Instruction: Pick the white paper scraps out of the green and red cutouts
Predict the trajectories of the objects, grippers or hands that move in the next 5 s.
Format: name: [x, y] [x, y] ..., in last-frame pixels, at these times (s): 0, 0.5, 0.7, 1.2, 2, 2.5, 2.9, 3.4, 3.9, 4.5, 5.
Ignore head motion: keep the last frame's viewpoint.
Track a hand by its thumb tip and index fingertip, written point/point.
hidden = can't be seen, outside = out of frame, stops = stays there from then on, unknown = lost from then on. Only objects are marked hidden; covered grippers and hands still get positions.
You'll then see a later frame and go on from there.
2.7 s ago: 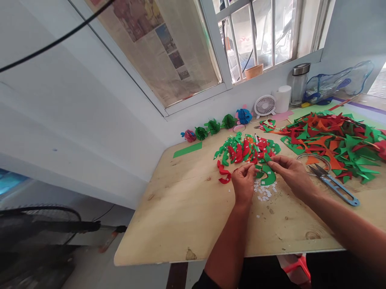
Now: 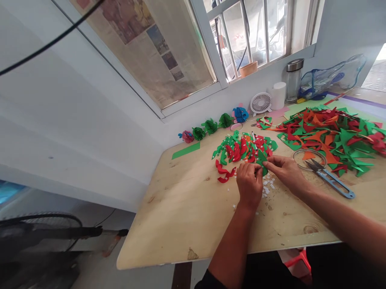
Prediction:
left hand: [260, 169]/[262, 171] [261, 169]/[262, 172] [261, 168]/[261, 169] [260, 169]/[261, 173] [251, 166]/[252, 165] [262, 167]/[260, 168] [258, 164]/[256, 164] [258, 165]/[256, 164] [257, 168]/[258, 165] stops
right hand: [262, 162]/[271, 171] [263, 162]/[268, 170] [263, 161]/[268, 168] [262, 164]/[270, 172] [264, 159]/[268, 164] [266, 158]/[270, 162] [260, 163]/[264, 169] [260, 164]/[263, 169] unknown

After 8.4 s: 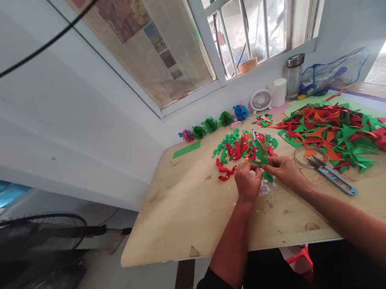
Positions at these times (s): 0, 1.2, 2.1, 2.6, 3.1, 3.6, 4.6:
left hand: [256, 170]/[259, 170] [258, 164]/[259, 163] [258, 167]/[260, 166] [258, 169]/[262, 169] [258, 169]/[258, 171] stops

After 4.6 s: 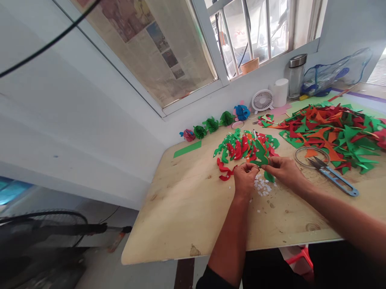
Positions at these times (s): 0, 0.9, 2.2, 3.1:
green paper cutout: [263, 160] [266, 158] [267, 151] [268, 150]
left hand: [258, 168]/[259, 170] [256, 168]/[257, 170] [258, 167]/[260, 172] [253, 160]/[253, 163]
right hand: [260, 167]/[271, 173] [262, 164]/[265, 167] [265, 157]/[270, 162] [267, 157]/[265, 158]

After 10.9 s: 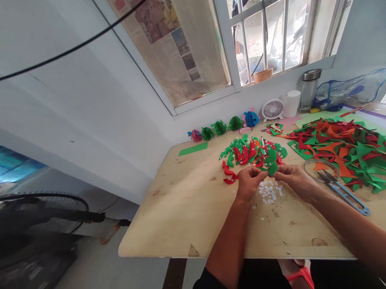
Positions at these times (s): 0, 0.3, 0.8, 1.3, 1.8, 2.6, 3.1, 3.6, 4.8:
right hand: [273, 174]/[268, 177] [273, 175]/[268, 177] [273, 175]/[268, 177] [273, 175]/[268, 177] [271, 176]/[267, 177] [270, 176]/[266, 177] [269, 172]/[269, 177] [274, 164]/[269, 176] [277, 162]/[271, 176]

